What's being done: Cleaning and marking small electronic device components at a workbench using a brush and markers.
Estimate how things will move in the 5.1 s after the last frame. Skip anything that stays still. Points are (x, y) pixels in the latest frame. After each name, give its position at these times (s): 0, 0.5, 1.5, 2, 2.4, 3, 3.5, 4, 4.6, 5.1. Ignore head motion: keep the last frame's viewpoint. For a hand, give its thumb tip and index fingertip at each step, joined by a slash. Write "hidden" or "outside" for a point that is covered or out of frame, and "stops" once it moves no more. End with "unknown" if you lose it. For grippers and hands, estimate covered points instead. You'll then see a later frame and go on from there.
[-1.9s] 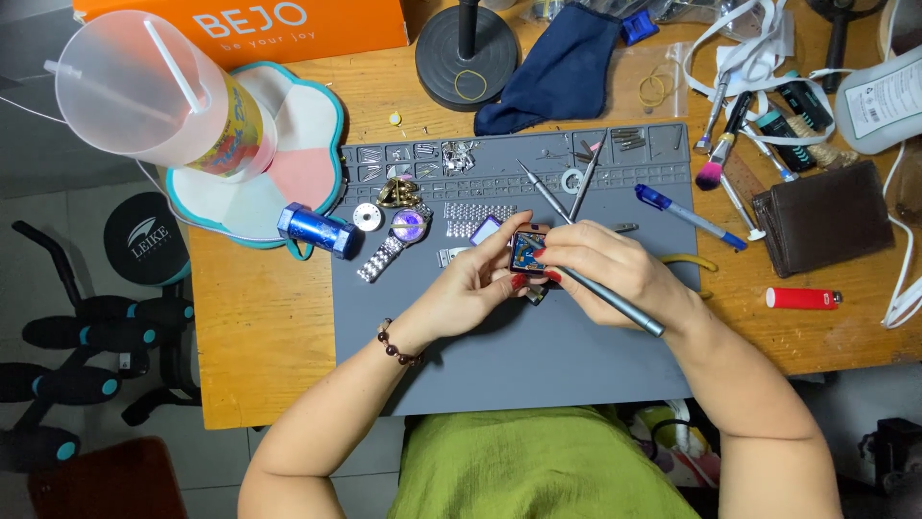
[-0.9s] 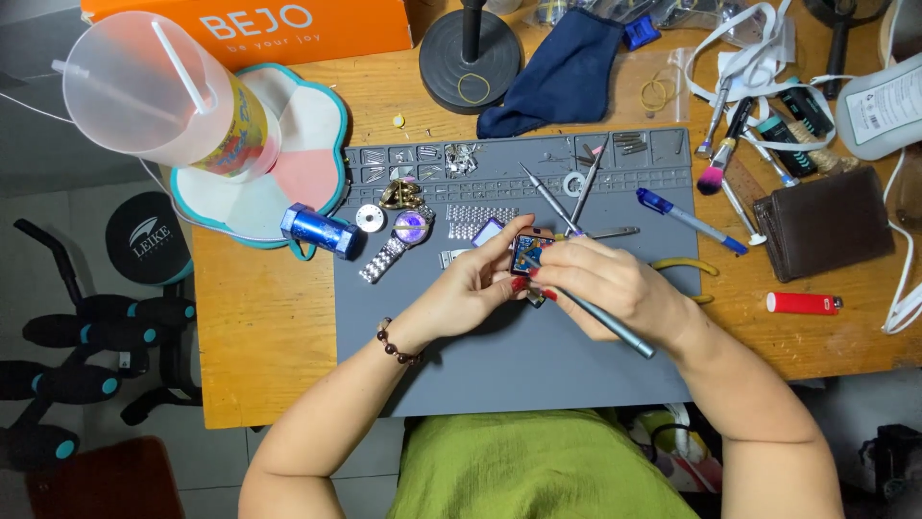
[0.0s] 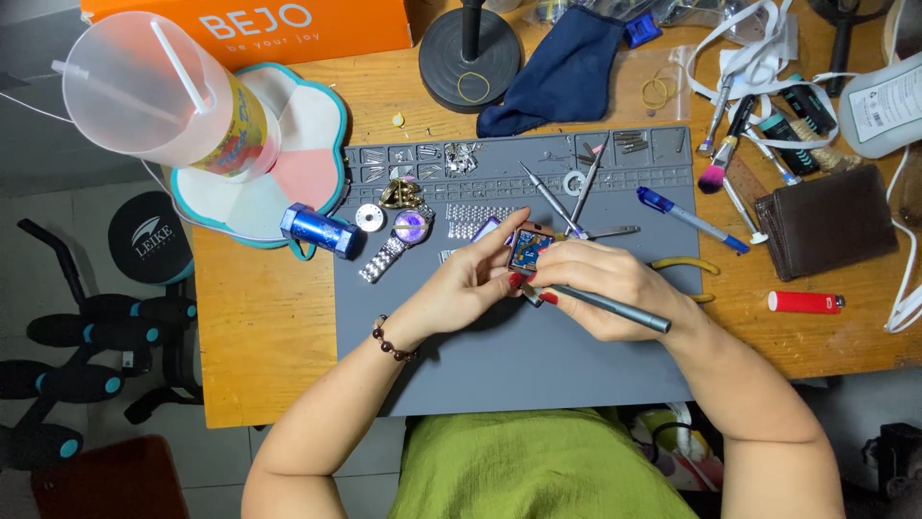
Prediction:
gray pen-shaped precision screwdriver: (605, 304) (614, 285) (632, 282) (638, 305) (604, 310) (598, 323) (602, 311) (603, 318) (622, 292) (639, 292)
left hand: (519, 277)/(527, 205) (515, 261)/(534, 219) (513, 266)/(537, 228) (532, 292)/(540, 231) (530, 297)/(540, 238) (524, 288)/(533, 232) (525, 289)/(535, 232) (519, 287)/(536, 232) (520, 280)/(532, 217) (520, 285)/(546, 231)
right hand: (547, 290)/(530, 286) (553, 266)/(545, 255) (559, 273)/(548, 268) (565, 277)/(565, 265) (543, 275)/(539, 273) (542, 294)/(531, 292) (545, 279)/(538, 277) (542, 298)/(529, 299) (556, 280)/(548, 272) (567, 285)/(560, 283)

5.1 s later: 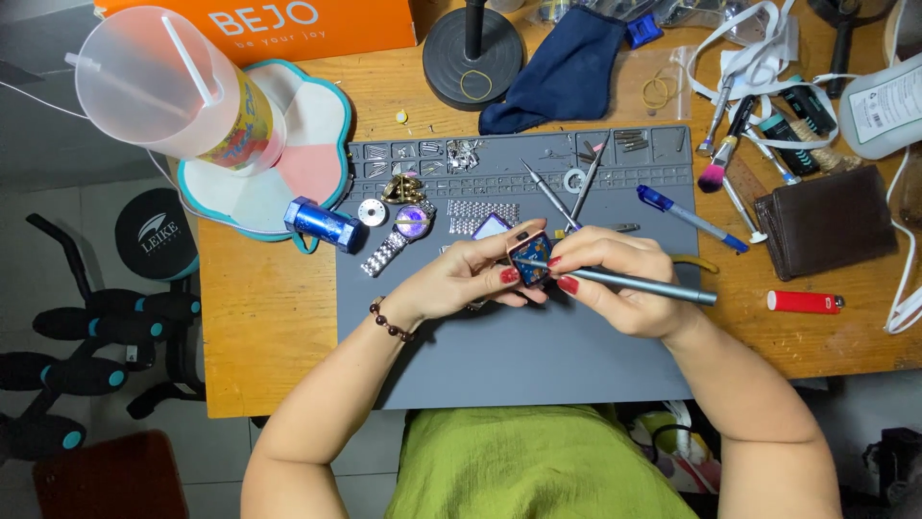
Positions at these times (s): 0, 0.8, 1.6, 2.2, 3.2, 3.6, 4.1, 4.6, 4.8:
open smartwatch case with blue circuit board: (532, 259) (516, 240) (516, 246) (513, 248) (508, 230) (510, 225) (507, 225) (455, 185) (450, 177)
gray pen-shaped precision screwdriver: (634, 283) (584, 300) (588, 298) (591, 305) (685, 158) (698, 155) (687, 167) stops
blue and gray marker: (696, 219) (696, 219) (696, 219) (696, 219) (696, 219) (696, 219) (696, 219) (721, 223) (793, 265)
blue marker cap: (654, 198) (654, 198) (654, 198) (654, 198) (654, 198) (654, 198) (654, 198) (679, 199) (734, 230)
left hand: (518, 276)/(544, 224) (497, 221)/(526, 220) (497, 224)/(529, 230) (497, 223)/(527, 230) (508, 244)/(514, 192) (514, 259)/(515, 194) (511, 260)/(507, 192) (471, 216)/(446, 151) (465, 209)/(437, 144)
right hand: (564, 275)/(557, 273) (530, 275)/(518, 274) (525, 273)/(518, 268) (531, 286)/(516, 285) (726, 177)/(673, 126) (722, 151)/(690, 127) (723, 184)/(716, 187) (738, 240)/(739, 224) (786, 259)/(800, 261)

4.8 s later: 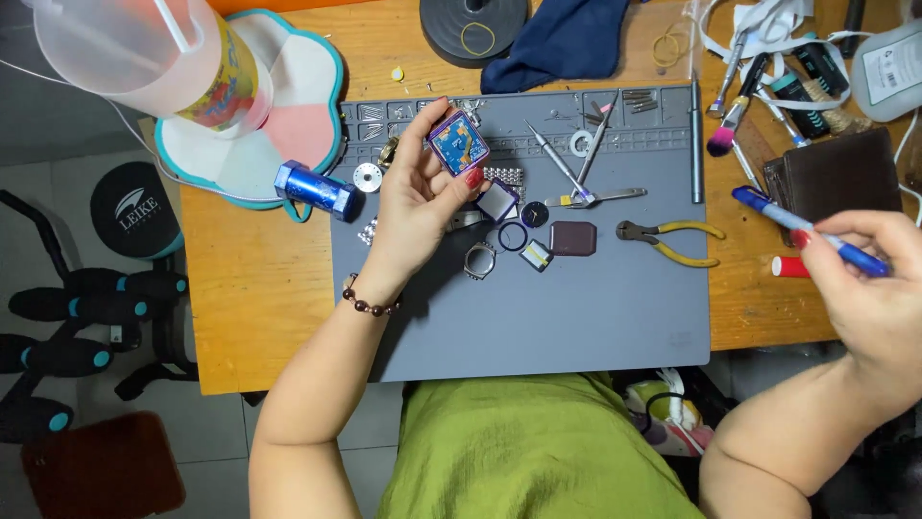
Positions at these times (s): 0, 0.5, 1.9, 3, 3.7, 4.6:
open smartwatch case with blue circuit board: (458, 143) (452, 143) (560, 151) (575, 181) (576, 172) (576, 172)
blue and gray marker: (814, 234) (652, 188) (622, 194) (694, 110) (650, 205) (749, 168)
blue marker cap: (752, 199) hidden (586, 193) hidden (589, 256) (586, 314)
silver screwdriver with purple band: (559, 161) (559, 161) (650, 146) (637, 132) stops
slim silver screwdriver: (594, 146) (594, 146) (679, 125) hidden (679, 119) (679, 119)
left hand: (476, 178)/(444, 106) (478, 175)/(427, 99) (567, 186)/(557, 112) (576, 213)/(575, 141) (594, 264)/(592, 285) (585, 309)/(593, 340)
right hand: (805, 228)/(821, 229) (639, 192)/(636, 196) (608, 205)/(606, 192) (669, 104)/(669, 105) (620, 200)/(609, 200) (753, 162)/(722, 137)

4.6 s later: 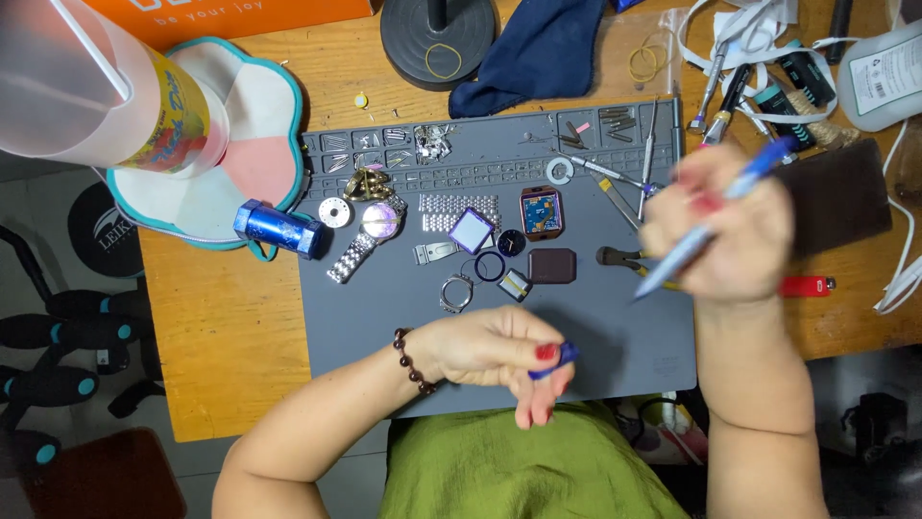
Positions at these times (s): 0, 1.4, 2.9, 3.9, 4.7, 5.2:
blue and gray marker: (712, 219) (610, 199) (595, 212) (595, 214) (600, 222) (602, 226)
blue marker cap: (555, 360) (485, 205) stops
left hand: (551, 360)/(561, 392) (533, 247)/(520, 193) stops
right hand: (717, 208)/(684, 183) (580, 203)/(587, 192) (569, 206)/(578, 200) (569, 209)/(577, 203) (570, 217)/(579, 216) (572, 223)/(579, 222)

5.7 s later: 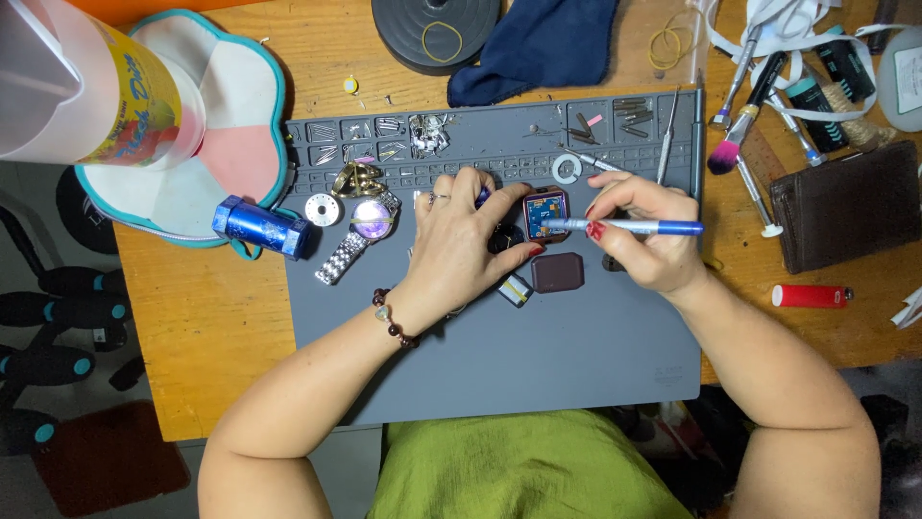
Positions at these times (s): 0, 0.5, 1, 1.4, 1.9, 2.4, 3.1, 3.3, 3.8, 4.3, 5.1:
open smartwatch case with blue circuit board: (546, 215) (545, 217) (544, 217) (544, 217) (546, 217) (545, 218) (545, 220) (545, 222) (553, 233) (558, 237) (547, 220)
blue and gray marker: (624, 226) (599, 240) (596, 239) (602, 236) (614, 233) (624, 229) (673, 209) (668, 192) (617, 220) (650, 188) (596, 255)
blue marker cap: (483, 195) (484, 196) (483, 196) (484, 197) (484, 196) (483, 197) (481, 195) (492, 189) (501, 191) (500, 193) (485, 190)
left hand: (532, 254)/(522, 190) (531, 256)/(520, 190) (531, 256)/(521, 192) (532, 255)/(522, 194) (531, 257)/(521, 194) (531, 255)/(521, 194) (534, 260)/(516, 200) (528, 261)/(536, 187) (519, 260)/(536, 207) (532, 267)/(532, 216) (530, 258)/(511, 215)
right hand: (593, 222)/(596, 222) (566, 225)/(574, 223) (562, 226)/(569, 226) (571, 221)/(578, 223) (583, 214)/(587, 220) (593, 210)/(598, 218) (648, 191)/(644, 188) (649, 180)/(645, 174) (611, 218)/(594, 219) (640, 184)/(626, 176) (567, 238)/(569, 240)

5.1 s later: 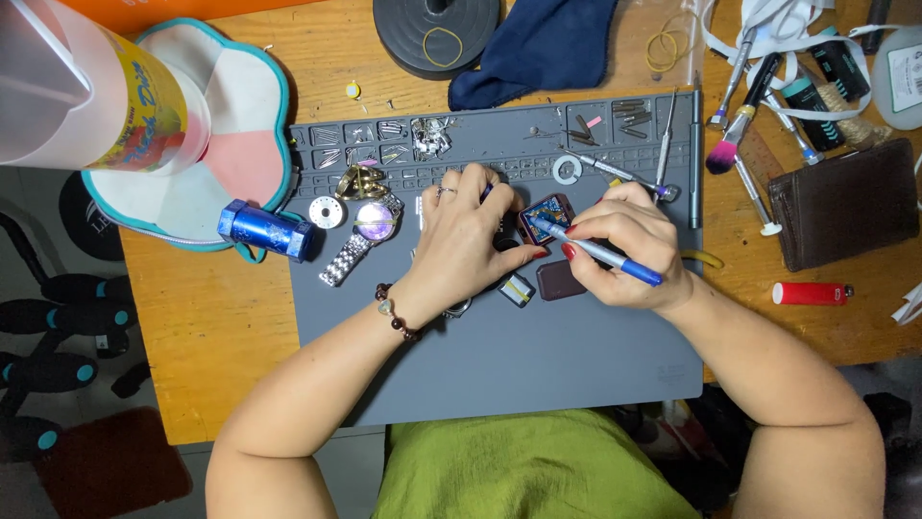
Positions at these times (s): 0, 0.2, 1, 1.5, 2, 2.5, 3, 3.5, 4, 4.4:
blue and gray marker: (596, 252) (596, 253) (592, 252) (598, 246) (607, 238) (619, 232) (647, 215) (654, 200) (621, 219) (607, 229)
left hand: (532, 257)/(513, 215) (532, 257)/(512, 216) (532, 257)/(510, 216) (532, 259)/(510, 218) (535, 259)/(510, 218) (536, 258)/(509, 218) (537, 272)/(510, 223) (534, 267)/(519, 235) (555, 261)/(529, 199) (554, 253)/(528, 197)
right hand: (568, 236)/(570, 238) (567, 237)/(568, 238) (561, 238)/(564, 237) (566, 230)/(570, 232) (577, 221)/(581, 226) (589, 212)/(592, 218) (624, 200)/(622, 199) (648, 195)/(626, 190) (592, 209)/(595, 205) (579, 215)/(585, 214)

